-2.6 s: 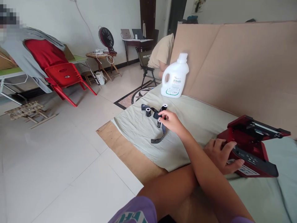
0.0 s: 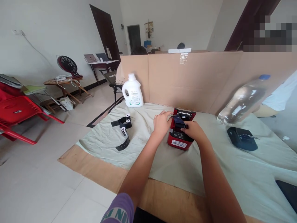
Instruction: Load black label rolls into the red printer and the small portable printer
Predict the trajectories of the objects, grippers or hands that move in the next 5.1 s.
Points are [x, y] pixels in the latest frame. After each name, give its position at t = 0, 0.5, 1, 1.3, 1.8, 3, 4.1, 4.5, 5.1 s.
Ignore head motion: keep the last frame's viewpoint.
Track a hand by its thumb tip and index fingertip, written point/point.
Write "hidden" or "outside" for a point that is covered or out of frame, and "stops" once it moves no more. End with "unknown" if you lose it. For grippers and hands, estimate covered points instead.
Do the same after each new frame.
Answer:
red label printer with black lid: [181, 133] [181, 133] [181, 133] [181, 134] [181, 133] [181, 133] [182, 135] [182, 135] [168, 129]
black label roll: [180, 123] [183, 125] [185, 133] [185, 134] hidden hidden hidden hidden hidden
left hand: [172, 118]/[175, 115] [177, 123]/[179, 123] [178, 132]/[182, 134] [175, 135]/[179, 140] [176, 127]/[179, 119] [172, 128]/[174, 120] [175, 145]/[173, 131] [178, 146]/[171, 128] [160, 129]/[161, 120]
right hand: [183, 128]/[180, 125] [182, 129]/[181, 127] [198, 117]/[200, 111] [193, 118]/[194, 112] [191, 130]/[192, 122] [191, 131]/[191, 122] [194, 134]/[192, 127] [193, 137]/[193, 128] [170, 138]/[177, 122]

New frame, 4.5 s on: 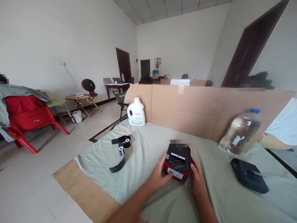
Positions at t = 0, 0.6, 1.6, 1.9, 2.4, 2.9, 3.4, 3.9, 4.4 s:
red label printer with black lid: [178, 162] [163, 153] [137, 127] stops
small dark portable printer: [249, 176] [249, 176] [249, 176] [249, 176] [249, 176] [249, 176] [249, 176] [245, 173] [210, 159]
black label roll: [128, 136] [128, 136] [128, 136] [122, 138] [112, 141] [110, 149] [112, 149] [112, 150] [113, 147]
left hand: [172, 174]/[167, 153] [156, 152]/[157, 143] [129, 127]/[132, 124] [128, 136]/[129, 134] [113, 141]/[115, 137] [110, 149]/[112, 144] [116, 149]/[116, 144] [114, 148]/[114, 147] [114, 147]/[115, 145]
right hand: [190, 166]/[190, 155] [165, 164]/[174, 147] [136, 132]/[143, 123] [138, 132]/[145, 126] [162, 160]/[162, 150] [172, 172]/[171, 160] [183, 162]/[181, 155] [239, 170]/[265, 175] [203, 162]/[232, 158]

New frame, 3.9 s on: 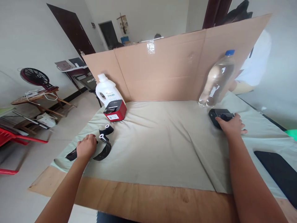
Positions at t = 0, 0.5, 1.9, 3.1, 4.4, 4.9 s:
small dark portable printer: [220, 118] [191, 116] [152, 130] [154, 131] stops
left hand: [95, 138]/[96, 137] [93, 137]/[95, 135] [143, 135]/[144, 126] [146, 137]/[150, 128] [147, 129]/[149, 131] [147, 129]/[149, 131]
right hand: [215, 117]/[235, 114] [186, 121]/[210, 109] [148, 136]/[163, 119] [151, 134]/[162, 122] [151, 132]/[163, 118] [151, 133]/[163, 118]

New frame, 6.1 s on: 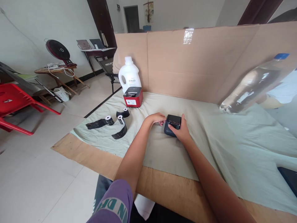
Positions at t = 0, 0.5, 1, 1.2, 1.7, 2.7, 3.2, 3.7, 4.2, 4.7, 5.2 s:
left hand: [165, 122]/[164, 122] [165, 122]/[164, 123] [163, 125]/[163, 124] [164, 123]/[164, 124] [165, 123]/[165, 123] [165, 122]/[165, 123] [168, 121]/[170, 113] [169, 111]/[169, 116] [172, 116]/[172, 117] [174, 123]/[175, 122] [174, 118]/[175, 116]

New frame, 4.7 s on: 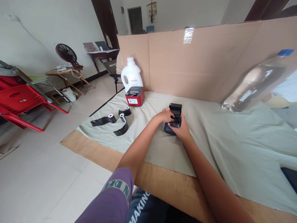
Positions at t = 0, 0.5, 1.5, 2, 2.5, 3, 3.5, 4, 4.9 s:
black label roll: [123, 117] [123, 117] [123, 117] [122, 118] [136, 110] [175, 119] [172, 121] stops
nearly empty black label roll: [175, 120] [175, 117] [134, 116] stops
left hand: [174, 121]/[175, 120] [174, 116]/[175, 115] [135, 115]/[135, 113] [121, 119]/[126, 115] [136, 109]/[137, 103] [170, 118]/[172, 114] [169, 123]/[172, 120] [172, 126]/[178, 125] [170, 125]/[177, 123]

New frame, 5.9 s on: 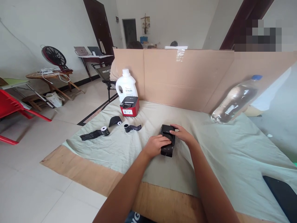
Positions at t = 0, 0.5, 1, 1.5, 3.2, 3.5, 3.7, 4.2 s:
red label printer with black lid: [129, 107] [129, 107] [129, 107] [129, 107] [133, 107] [158, 114] [174, 134] [177, 136]
small dark portable printer: [168, 137] [167, 137] [164, 137] [214, 132] [228, 134] stops
left hand: [165, 143]/[171, 143] [163, 142]/[166, 127] [165, 147]/[162, 126] [219, 143]/[213, 123] [126, 104]/[128, 104] [147, 117]/[149, 113] [163, 134]/[163, 127] [166, 139]/[165, 130]
right hand: [170, 131]/[169, 126] [170, 132]/[169, 126] [173, 126]/[168, 130] [235, 126]/[220, 129] unknown

